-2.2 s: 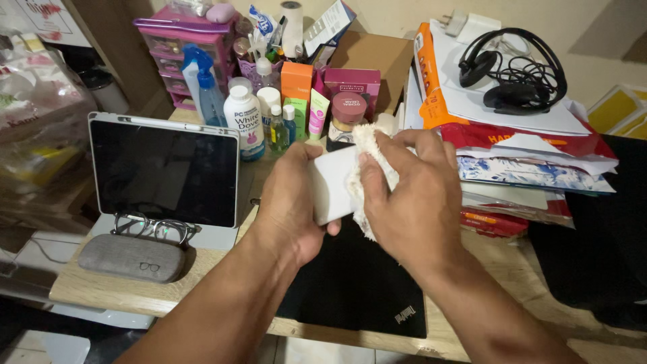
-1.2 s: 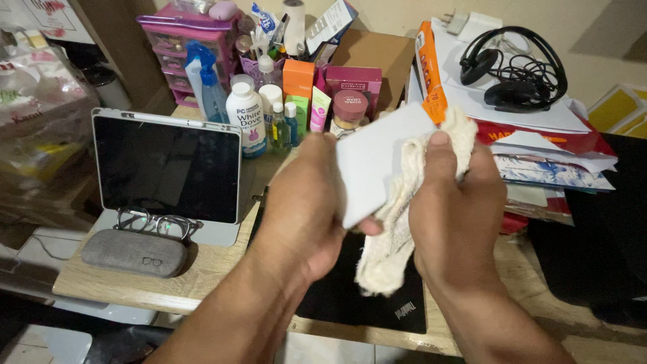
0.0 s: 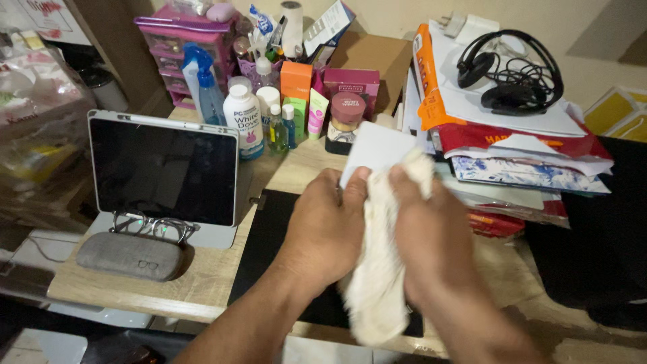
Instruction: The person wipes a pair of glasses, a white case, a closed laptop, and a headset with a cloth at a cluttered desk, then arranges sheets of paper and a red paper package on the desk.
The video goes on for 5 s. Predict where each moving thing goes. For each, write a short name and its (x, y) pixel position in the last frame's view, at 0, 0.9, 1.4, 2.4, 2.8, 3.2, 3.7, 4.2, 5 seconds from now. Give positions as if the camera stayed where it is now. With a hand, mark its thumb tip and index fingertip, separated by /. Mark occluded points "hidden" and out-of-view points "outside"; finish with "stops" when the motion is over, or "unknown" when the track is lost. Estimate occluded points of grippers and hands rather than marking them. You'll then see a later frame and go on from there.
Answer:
flat white rectangular case: (375, 162) (320, 204) (311, 213) (310, 180) (311, 183) (315, 180) (317, 176) (312, 178) (305, 179)
cream cleaning cloth: (380, 253) (386, 279) (366, 277) (350, 246) (349, 240) (347, 231) (344, 221) (352, 221) (346, 229)
left hand: (364, 171)/(356, 191) (305, 190)/(309, 202) (295, 206)/(297, 211) (300, 181)/(301, 182) (301, 187)/(304, 189) (305, 184)/(308, 187) (297, 178)/(305, 180) (281, 188)/(285, 198) (300, 194)/(280, 186)
right hand: (400, 177)/(388, 182) (370, 220)/(361, 227) (360, 216)/(358, 222) (346, 199)/(344, 197) (345, 198)/(345, 200) (344, 189)/(344, 189) (349, 181)/(346, 178) (339, 185)/(342, 186) (328, 193)/(345, 189)

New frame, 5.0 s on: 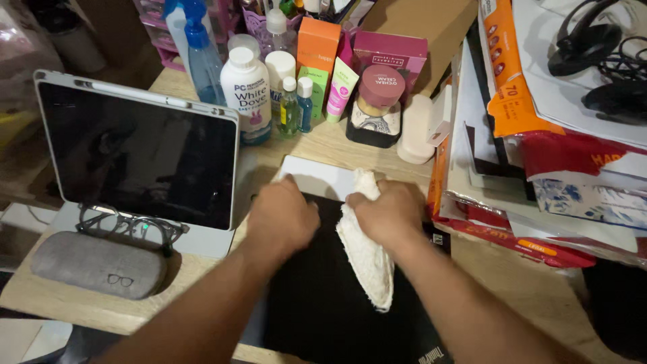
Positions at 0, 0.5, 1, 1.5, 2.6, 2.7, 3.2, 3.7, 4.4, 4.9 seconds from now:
cream cleaning cloth: (367, 246) (370, 243) (423, 291) (426, 310) (403, 290) (393, 282) (389, 261) (378, 245) (359, 231) (362, 231)
left hand: (316, 202)/(290, 187) (349, 310)/(323, 223) (335, 319)/(265, 230) (296, 322)/(231, 295) (312, 327)/(274, 250) (326, 332)/(301, 247) (332, 316)/(330, 224) (322, 286)/(333, 209) (321, 280)/(338, 198) (326, 288)/(325, 212)
right hand: (350, 201)/(370, 195) (371, 281)/(370, 233) (417, 276)/(452, 251) (426, 275)/(442, 279) (394, 277)/(434, 248) (385, 280)/(423, 246) (378, 267)/(415, 235) (368, 258)/(401, 227) (344, 261)/(371, 223) (351, 255)/(368, 229)

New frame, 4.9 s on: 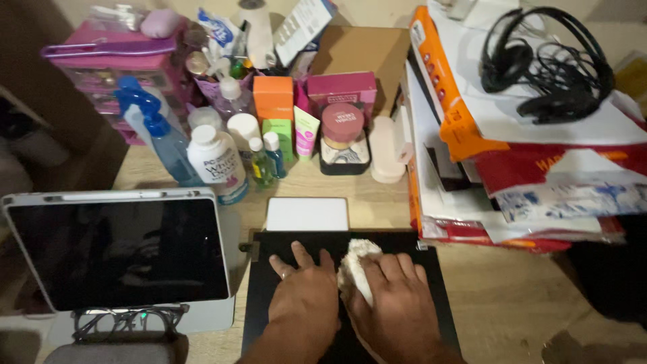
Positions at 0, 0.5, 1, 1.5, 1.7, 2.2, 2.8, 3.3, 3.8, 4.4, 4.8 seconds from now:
short white USB cable: hidden hidden hidden hidden hidden hidden hidden hidden outside (309, 93) (289, 148)
left hand: (337, 329)/(318, 251) (325, 299)/(309, 254) (334, 241)/(311, 225) (275, 76)/(274, 75) (257, 44)/(267, 35) (265, 49)/(263, 47) (262, 66)/(256, 69) (271, 26)/(265, 28) outside (283, 63)/(278, 80) (284, 138)/(273, 140)
right hand: (352, 291)/(362, 262) (359, 277)/(363, 261) (357, 221)/(363, 197) (353, 153)/(367, 117) (351, 158)/(365, 130) (345, 150)/(362, 118) (344, 155)/(360, 122) (342, 151)/(358, 114) (338, 155)/(354, 120) (313, 124)/(328, 101) (296, 167)/(306, 200)

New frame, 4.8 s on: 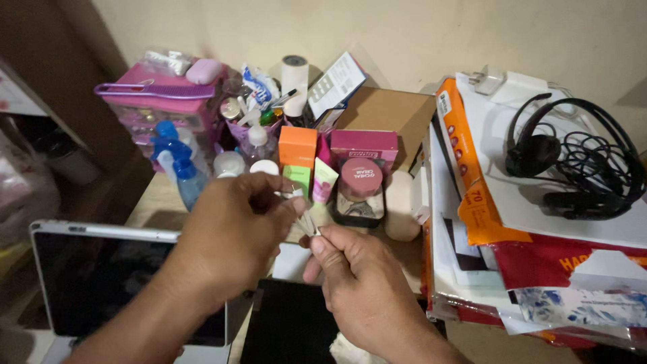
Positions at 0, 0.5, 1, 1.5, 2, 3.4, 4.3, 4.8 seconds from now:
cream cleaning cloth: (349, 351) (354, 343) (358, 335) (379, 351) (367, 361) outside outside outside
short white USB cable: (304, 215) (293, 262) (302, 290) (311, 275) hidden hidden (301, 318) (301, 332)
left hand: (301, 206)/(290, 204) (302, 268)/(313, 273) (293, 259)/(305, 266) (315, 261)/(321, 254) (368, 352)/(381, 336) outside (315, 334)/(319, 331) (299, 325)/(301, 324)
right hand: (308, 237)/(314, 270) (306, 295)/(306, 330) outside/(361, 326) (370, 310)/(375, 280) (353, 306)/(364, 285) (373, 340)/(360, 331) outside/(349, 358) outside/(348, 359)

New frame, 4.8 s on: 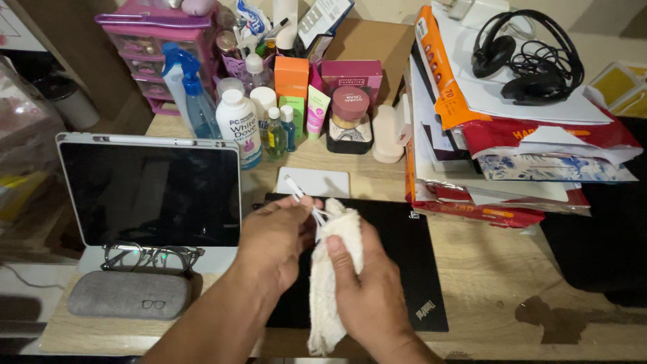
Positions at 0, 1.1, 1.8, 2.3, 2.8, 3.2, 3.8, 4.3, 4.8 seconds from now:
cream cleaning cloth: (330, 278) (355, 248) stops
short white USB cable: (309, 205) (362, 248) (426, 271) (458, 284) (461, 266) (449, 254) (452, 256) (444, 256) (444, 258)
left hand: (307, 200)/(309, 200) (349, 227)/(344, 219) (401, 261)/(400, 265) (426, 278)/(424, 281) (407, 313)/(404, 289) (399, 313)/(399, 275) (399, 319)/(400, 275) stops
right hand: (336, 242)/(349, 217) (355, 258)/(351, 251) (415, 278)/(418, 264) (438, 284)/(435, 280) (442, 252)/(437, 250) (431, 237)/(426, 236) (428, 229)/(429, 229) (430, 231)/(428, 230) (432, 242)/(432, 236)

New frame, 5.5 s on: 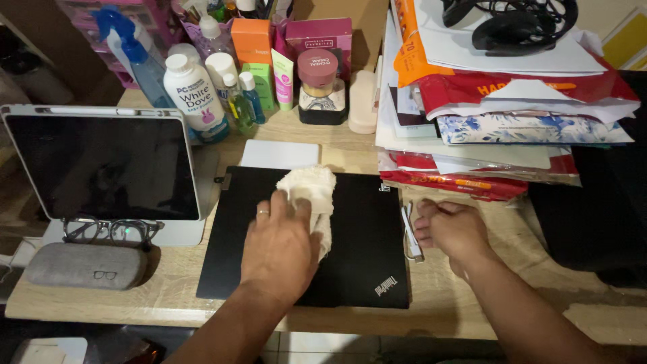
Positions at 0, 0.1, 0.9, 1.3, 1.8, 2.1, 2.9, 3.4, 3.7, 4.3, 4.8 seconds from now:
cream cleaning cloth: (308, 202) (307, 202) (350, 214) (332, 233) (323, 238) (297, 209) outside (473, 24) (511, 40) (495, 100) (491, 104)
black wired headset: (511, 17) (511, 17) (511, 17) (511, 17) (511, 17) (511, 17) (511, 17) (511, 17) (511, 17) outside outside
left hand: (314, 238)/(302, 204) (307, 241)/(298, 213) (353, 286)/(349, 216) (318, 291)/(297, 237) (280, 280)/(273, 223) (280, 281)/(292, 197) (274, 268)/(286, 212) (296, 251)/(312, 213) (355, 162)/(359, 100) (415, 81)/(460, 16) (424, 80)/(441, 12)
right hand: (422, 204)/(417, 214) (424, 207)/(419, 216) (362, 244)/(364, 208) (346, 247)/(344, 212) (336, 253)/(338, 217) (313, 229)/(315, 195) (416, 51)/(415, 54) outside outside (490, 61)/(494, 50) (484, 60)/(502, 48)

